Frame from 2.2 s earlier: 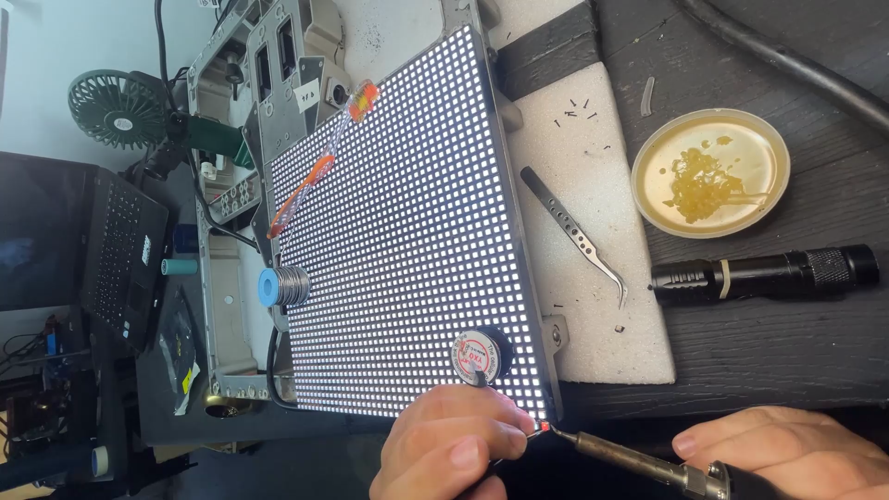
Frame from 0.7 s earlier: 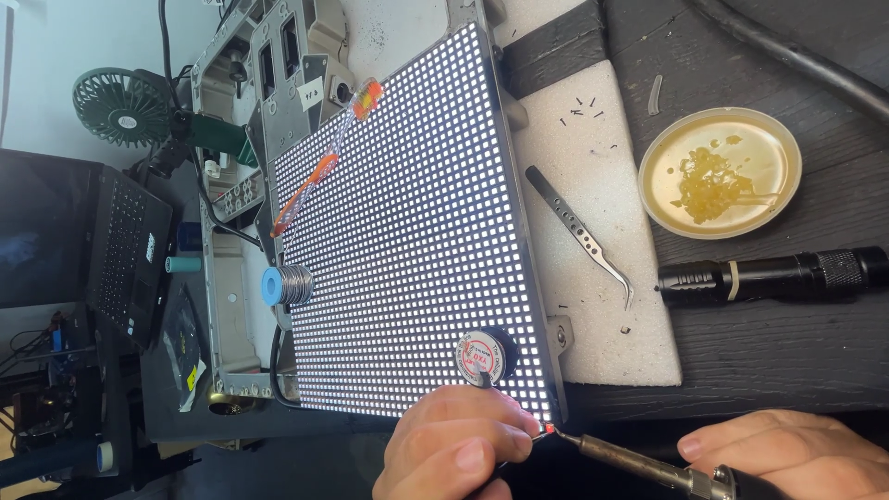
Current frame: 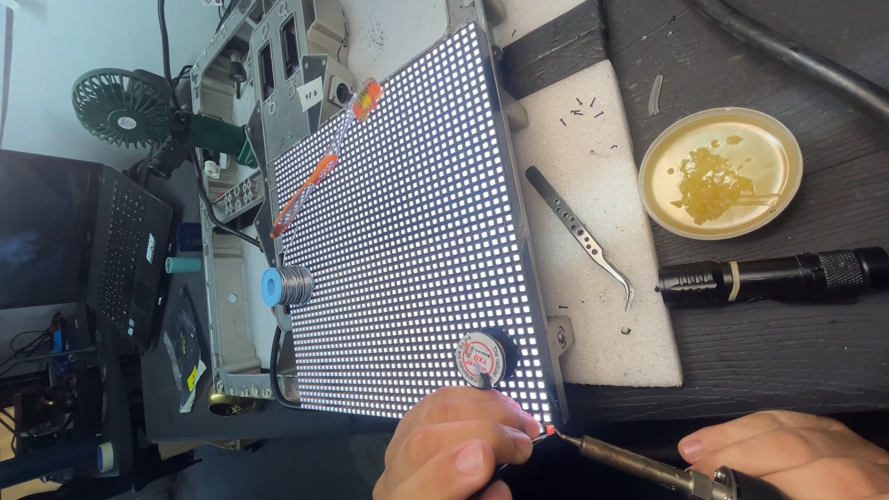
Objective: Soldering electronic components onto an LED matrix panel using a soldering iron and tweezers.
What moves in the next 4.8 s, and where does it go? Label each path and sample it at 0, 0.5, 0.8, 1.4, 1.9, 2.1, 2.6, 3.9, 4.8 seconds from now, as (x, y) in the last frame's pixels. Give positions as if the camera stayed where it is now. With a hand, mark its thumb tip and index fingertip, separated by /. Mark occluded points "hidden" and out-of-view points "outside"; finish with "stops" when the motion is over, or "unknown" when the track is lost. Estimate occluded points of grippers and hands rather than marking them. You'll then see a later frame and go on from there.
black tweezers: (492, 475) (493, 474) (495, 473) (495, 474) (496, 475) (495, 475) (494, 477) outside outside
left hand: (498, 481)/(479, 455) (499, 480)/(480, 454) (501, 478)/(481, 453) (502, 481)/(480, 452) (501, 480)/(482, 454) (501, 480)/(482, 454) (502, 486)/(480, 454) outside/(462, 479) outside/(417, 475)
right hand: outside/(729, 480) outside/(729, 476) outside/(734, 484) outside/(734, 483) outside/(723, 471) outside/(706, 457) outside/(721, 465) outside outside

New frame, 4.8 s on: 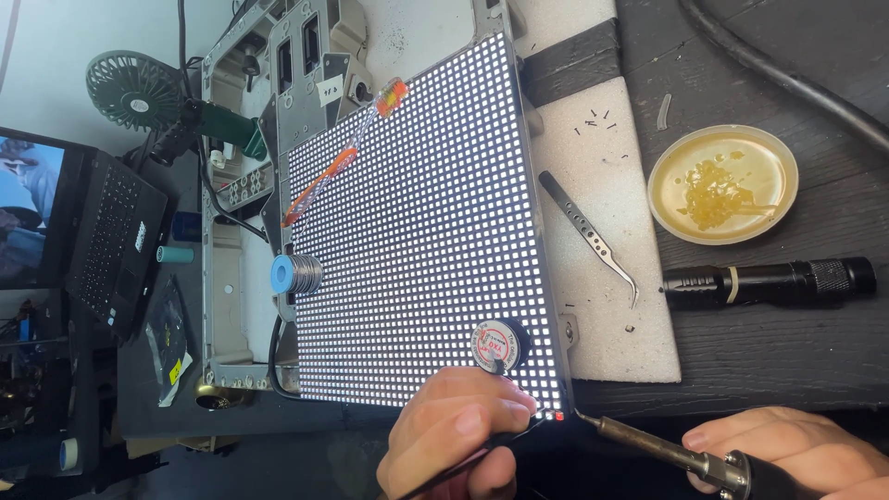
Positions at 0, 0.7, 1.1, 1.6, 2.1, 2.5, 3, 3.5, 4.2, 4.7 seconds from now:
black tweezers: (475, 457) (442, 465) (428, 459) (428, 461) (437, 465) (453, 470) (457, 475) (452, 478) (460, 470) (474, 476)
left hand: (497, 459)/(476, 426) (471, 454)/(456, 423) (468, 457)/(448, 422) (470, 451)/(449, 424) (484, 459)/(460, 427) (502, 466)/(472, 430) (504, 469)/(474, 435) (503, 470)/(473, 436) (491, 472)/(468, 435) (511, 471)/(488, 434)
right hand: outside outside/(735, 494) outside/(738, 495) outside/(730, 493) outside/(729, 484) outside/(729, 480) outside/(728, 482) outside/(731, 482) outside/(734, 486) outside/(736, 488)

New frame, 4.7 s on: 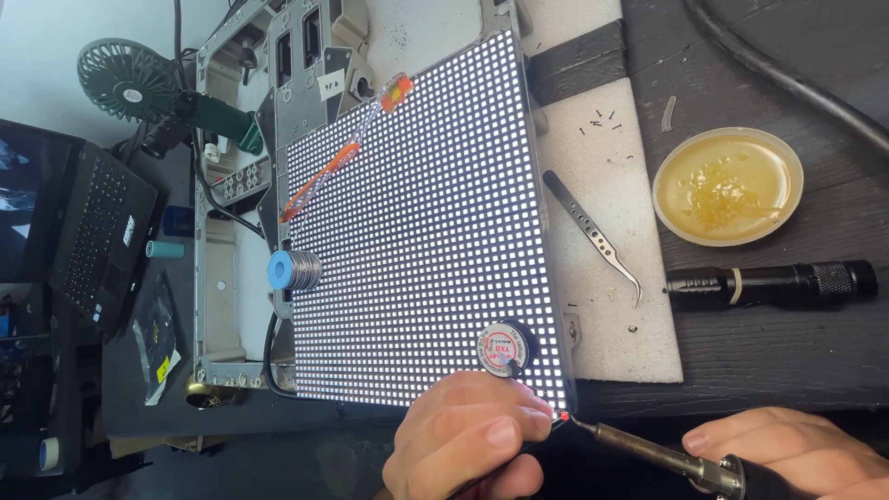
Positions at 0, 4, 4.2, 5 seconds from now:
soldering iron with black handle: (702, 471) (166, 142) (173, 139) (173, 139)
left hand: (530, 464)/(507, 428) (66, 245)/(46, 233) (68, 262)/(57, 251) outside

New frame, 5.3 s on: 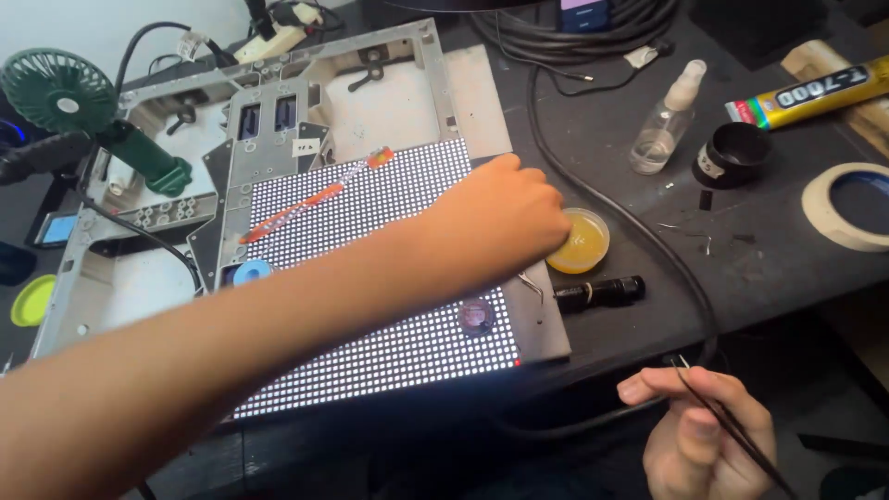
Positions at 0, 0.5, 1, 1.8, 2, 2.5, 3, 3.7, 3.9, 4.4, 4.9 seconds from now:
black tweezers: (733, 428) (676, 364) (643, 317) (635, 339) (590, 336) (571, 337) (562, 336) (567, 337) (569, 338) (574, 335) (581, 332)
silver curved tweezers with holes: (531, 285) (531, 285) (528, 276) (506, 256) (461, 355) (426, 356) (432, 351) (434, 349) (435, 350) stops
left hand: (524, 234)/(516, 248) (529, 230)/(518, 239) (517, 226)/(525, 240) (442, 246)/(467, 258) (439, 352)/(441, 322) (459, 338)/(446, 324) (465, 333)/(434, 319) (471, 324)/(439, 318) (472, 329)/(441, 319) (482, 326)/(450, 318) (483, 328)/(453, 316)
right hand: (700, 410)/(697, 375) (639, 358)/(636, 344) (617, 319)/(628, 303) (613, 350)/(619, 330) (567, 342)/(580, 328) (549, 339)/(564, 331) (544, 338)/(557, 331) (545, 340)/(559, 335) (547, 342)/(560, 334) (549, 344)/(564, 332) (555, 333)/(571, 323)

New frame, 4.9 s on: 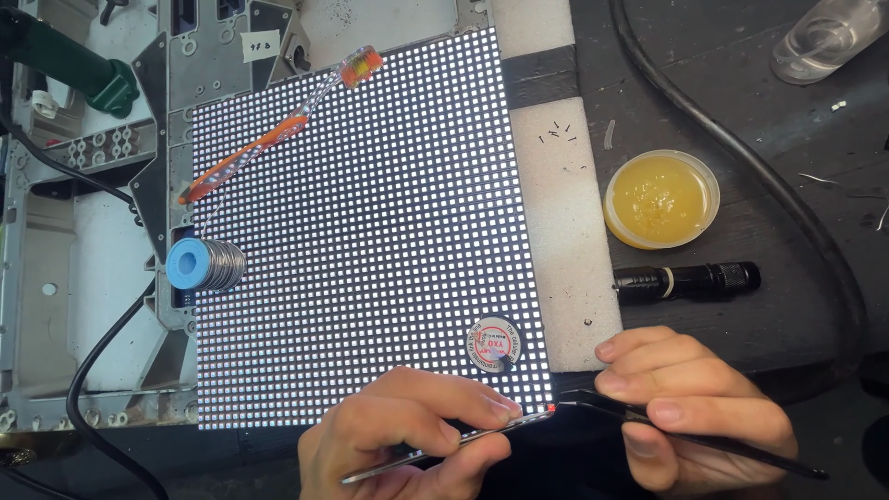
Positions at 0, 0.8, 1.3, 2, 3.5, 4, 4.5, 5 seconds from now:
black tweezers: (688, 435) (686, 429) (687, 425) (694, 426) (708, 424) (708, 424) (706, 437) (704, 436)
silver curved tweezers with holes: (438, 449) (439, 447) (440, 447) (403, 462) (481, 449) (484, 444) stops
left hand: (510, 442)/(452, 434) (512, 444)/(449, 435) (512, 444)/(455, 436) (431, 464)/(444, 435) (561, 417)/(511, 417) stops

